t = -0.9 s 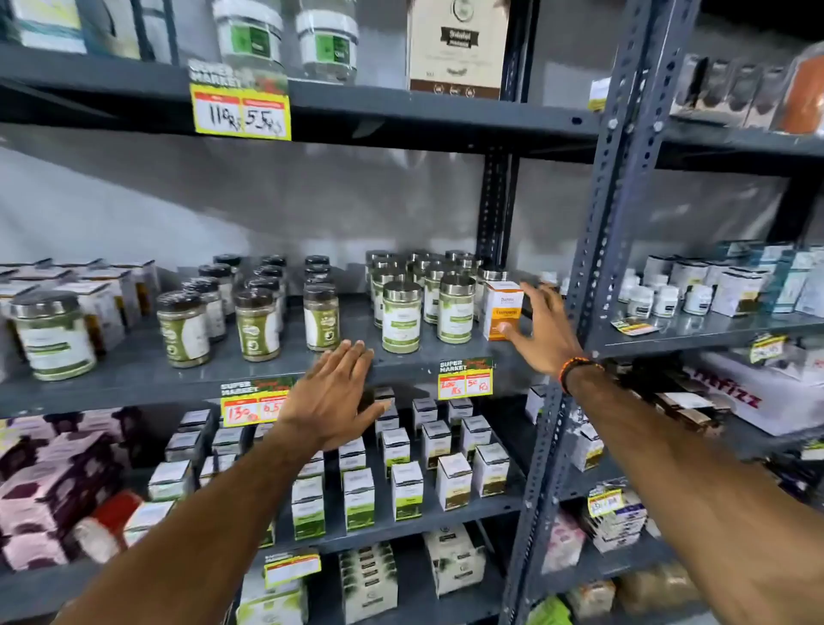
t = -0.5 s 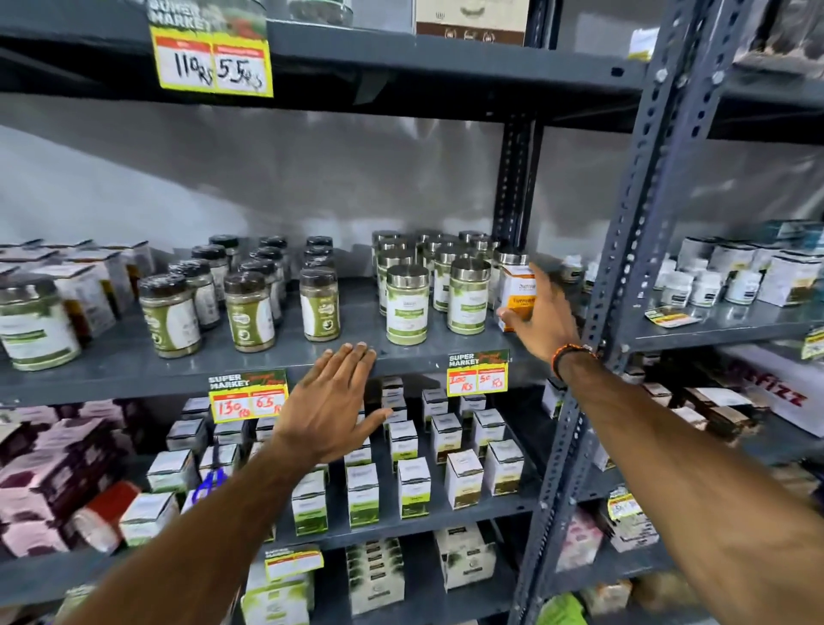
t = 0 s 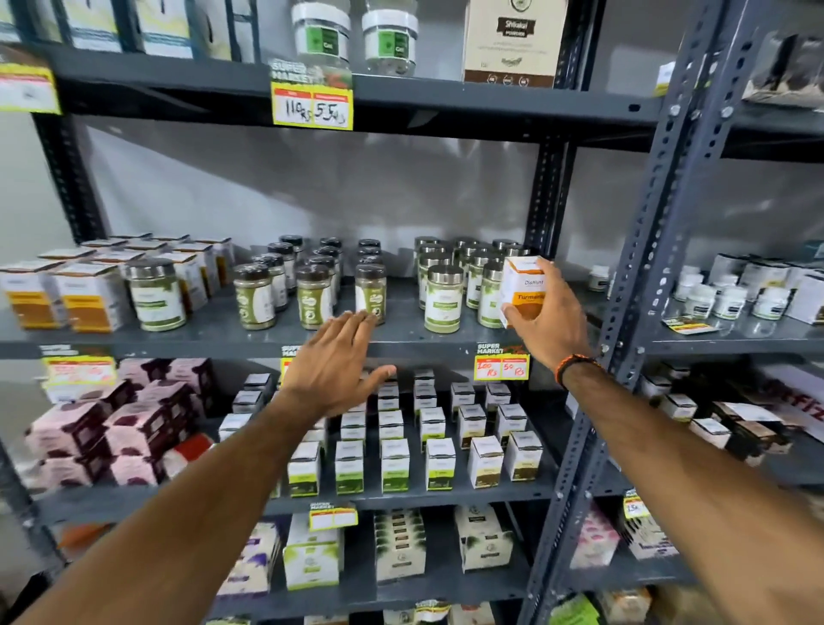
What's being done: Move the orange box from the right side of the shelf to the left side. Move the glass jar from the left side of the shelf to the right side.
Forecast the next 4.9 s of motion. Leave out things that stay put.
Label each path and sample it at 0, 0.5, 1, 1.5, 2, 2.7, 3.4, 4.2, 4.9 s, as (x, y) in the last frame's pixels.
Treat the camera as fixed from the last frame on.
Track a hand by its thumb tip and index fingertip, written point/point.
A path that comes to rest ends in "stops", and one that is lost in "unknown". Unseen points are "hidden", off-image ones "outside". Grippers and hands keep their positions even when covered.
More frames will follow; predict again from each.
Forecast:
orange and white turmeric box: (523, 289) (260, 313) (186, 298) (191, 299) (193, 307) stops
glass jar with silver lid and green-white label: (157, 295) (157, 295) (157, 295) (157, 295) (153, 294) (121, 254) (474, 300) (553, 308) (547, 299)
left hand: (395, 363)/(370, 314) (69, 386)/(47, 334) outside (7, 367)/outside (11, 369)/outside outside (326, 376)/(308, 344) (442, 364)/(408, 328) (437, 369)/(408, 329)
right hand: (506, 308)/(540, 259) (235, 336)/(264, 276) (156, 314)/(190, 263) (156, 314)/(205, 263) (110, 281)/(162, 258) (84, 240)/(134, 212) (463, 287)/(480, 254) (544, 301)/(569, 274) (532, 327)/(553, 314)

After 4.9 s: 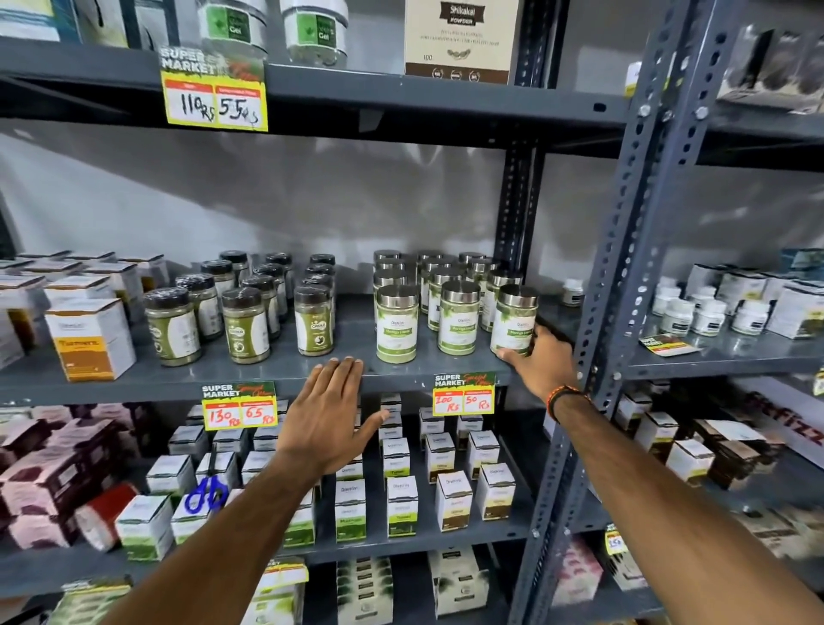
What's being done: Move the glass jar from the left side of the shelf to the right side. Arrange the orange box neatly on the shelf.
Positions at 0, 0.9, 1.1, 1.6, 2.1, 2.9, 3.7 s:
orange and white turmeric box: (91, 339) (91, 339) (91, 339) (91, 339) (93, 337) (75, 334) (73, 332)
left hand: (385, 409)/(354, 360) (369, 416)/(338, 366) (268, 439)/(246, 391) outside outside outside outside
right hand: (498, 352)/(521, 336) (492, 358)/(522, 335) (405, 372)/(429, 339) (53, 360)/(90, 314) (57, 339)/(85, 287) (15, 360)/(92, 294) (27, 368)/(64, 349)

